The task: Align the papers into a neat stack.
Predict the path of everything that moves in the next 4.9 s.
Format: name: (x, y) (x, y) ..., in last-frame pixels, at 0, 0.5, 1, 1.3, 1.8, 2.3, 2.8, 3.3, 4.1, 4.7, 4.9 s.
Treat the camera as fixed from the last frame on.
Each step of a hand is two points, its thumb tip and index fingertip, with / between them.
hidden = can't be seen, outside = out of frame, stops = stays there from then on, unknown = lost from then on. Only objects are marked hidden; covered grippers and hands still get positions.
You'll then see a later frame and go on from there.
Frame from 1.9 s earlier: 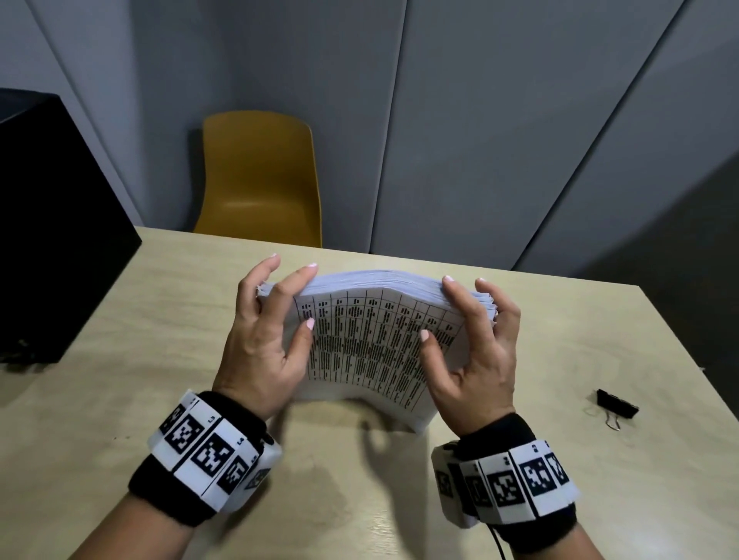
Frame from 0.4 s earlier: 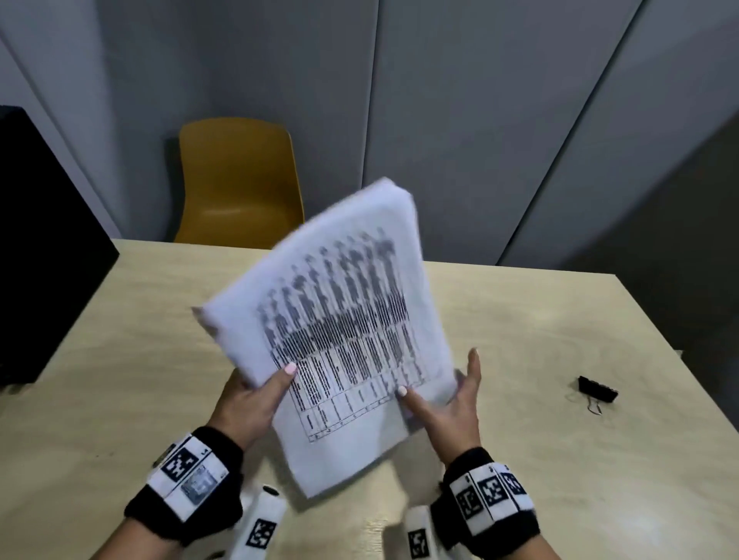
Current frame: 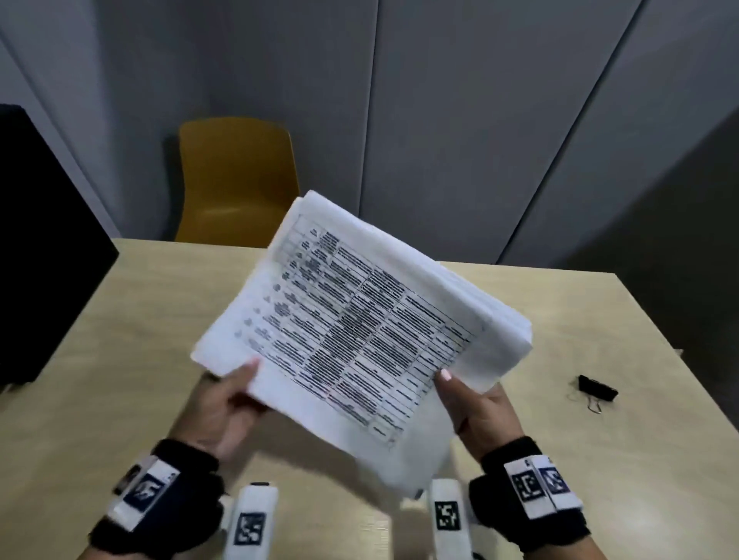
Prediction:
stack of printed white papers: (361, 335) (349, 350) (349, 359) (350, 347) (346, 351) (347, 349) (346, 349) (347, 348) (347, 344) stops
left hand: (261, 362)/(271, 334) (288, 367)/(283, 349) (288, 367)/(268, 326) (283, 345)/(278, 320) (254, 295)/(260, 327) (256, 306)/(266, 318) (254, 302)/(260, 321) (257, 297)/(259, 330) (253, 289)/(251, 330) (251, 304)/(255, 299) (288, 346)/(271, 310)
right hand: (441, 376)/(435, 355) (422, 378)/(425, 362) (426, 369)/(444, 339) (426, 364)/(435, 344) (460, 303)/(454, 333) (452, 321)/(449, 321) (439, 316)/(446, 325) (446, 317)/(452, 321) (444, 308)/(449, 326) (460, 313)/(454, 304) (410, 354)/(438, 308)

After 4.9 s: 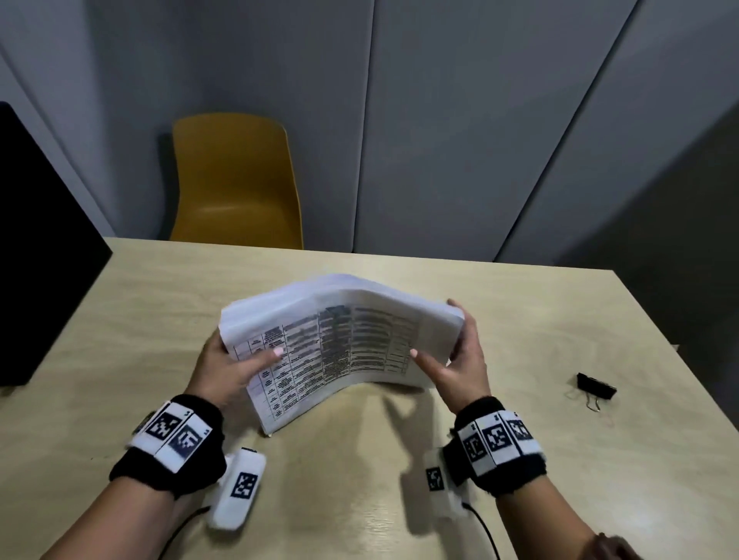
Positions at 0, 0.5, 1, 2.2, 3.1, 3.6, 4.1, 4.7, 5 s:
stack of printed white papers: (341, 341) (343, 340) (339, 340) (351, 357) (358, 362) (359, 358) (358, 353) (356, 359) (359, 363)
left hand: (284, 348)/(267, 311) (279, 351)/(275, 342) (260, 347)/(258, 289) (285, 382)/(281, 373) (291, 360)/(295, 334) (301, 353)/(296, 329) (286, 311)/(250, 251) (269, 302)/(291, 276) (266, 303)/(271, 255)
right hand: (408, 354)/(437, 307) (414, 364)/(417, 356) (423, 350)/(427, 309) (420, 387)/(429, 371) (410, 367)/(410, 367) (413, 354)/(431, 332) (442, 329)/(482, 264) (454, 317)/(443, 294) (460, 313)/(454, 276)

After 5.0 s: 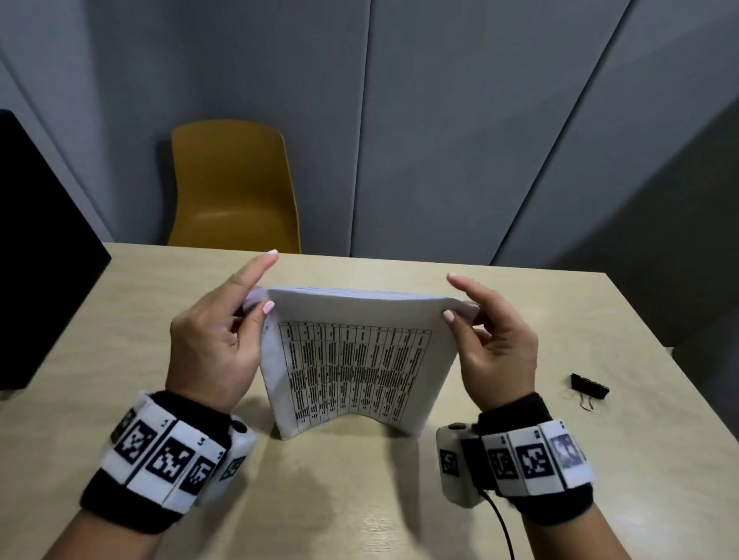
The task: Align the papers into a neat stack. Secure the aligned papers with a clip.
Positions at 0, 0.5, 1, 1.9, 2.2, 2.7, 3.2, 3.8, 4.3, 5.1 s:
stack of printed white papers: (356, 360) (353, 352) (355, 344) (361, 381) (373, 434) (381, 434) (399, 420) (382, 441) (379, 445) (374, 462)
black binder clip: (590, 388) (590, 388) (590, 388) (590, 388) (590, 388) (590, 388) (590, 388) (590, 388) (584, 373) (408, 436)
left hand: (265, 303)/(270, 257) (292, 317)/(305, 266) (314, 345)/(306, 332) (315, 416)/(313, 406) (340, 437)/(336, 435) (334, 440)/(344, 447) (355, 426)/(352, 420) (334, 436)/(343, 430) (342, 442)/(340, 439) (335, 456)/(337, 448)
right hand: (453, 312)/(446, 276) (442, 331)/(419, 282) (402, 351)/(407, 341) (402, 424)/(413, 411) (412, 481)/(423, 457) (421, 486)/(421, 468) (448, 459)/(454, 443) (488, 418)/(489, 421) (594, 375)/(579, 373) (410, 422)/(414, 426)

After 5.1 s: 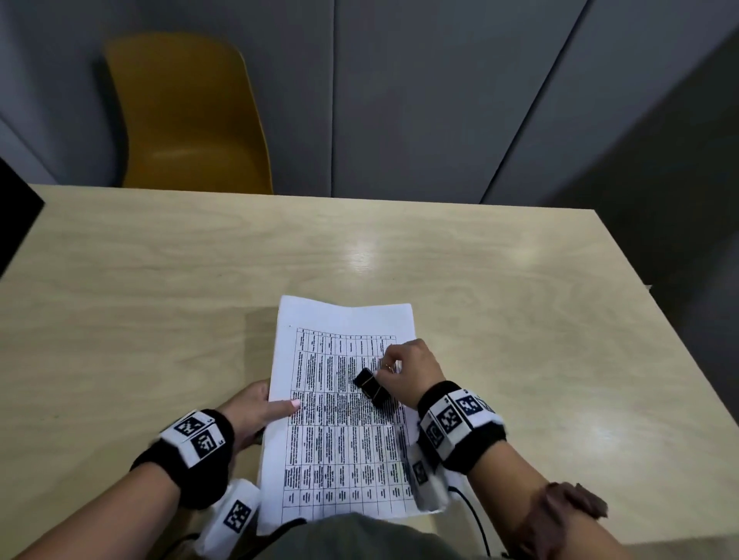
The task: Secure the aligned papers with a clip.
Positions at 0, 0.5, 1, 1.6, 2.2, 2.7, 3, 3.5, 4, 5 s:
stack of printed white papers: (344, 410) (344, 411) (347, 411) (351, 410) (352, 409) (355, 412) (349, 412) (350, 414) (342, 413) (315, 392)
black binder clip: (372, 387) (369, 387) (379, 375) (371, 304) (349, 304) (350, 305) (345, 308) (351, 305) (335, 300) (283, 266)
left hand: (303, 406)/(306, 397) (290, 383)/(299, 387) (289, 381)/(299, 385) (296, 370)/(301, 377) (302, 373)/(307, 381) (309, 371)/(315, 374) (306, 366)/(316, 355) (329, 339)/(338, 331) (308, 336)/(317, 330) (264, 296)/(267, 310)
right hand: (379, 371)/(382, 376) (379, 376)/(389, 375) (390, 376)/(387, 348) (388, 300)/(381, 284) (362, 292)/(355, 273) (358, 298)/(341, 275) (340, 313)/(333, 283) (342, 336)/(329, 302) (324, 251)/(335, 300) (362, 335)/(369, 321)

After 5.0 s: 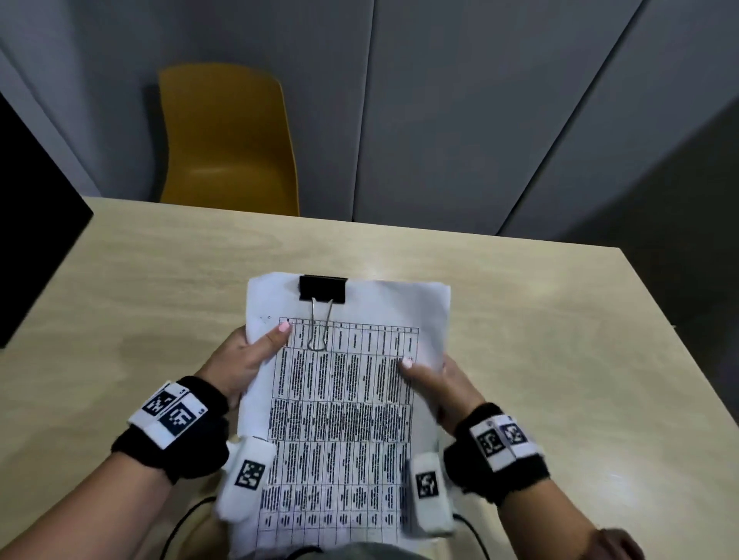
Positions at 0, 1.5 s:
stack of printed white papers: (342, 416) (341, 369)
left hand: (300, 317)/(299, 330) (278, 363)/(286, 353)
right hand: (392, 362)/(395, 347) (392, 373)/(414, 336)

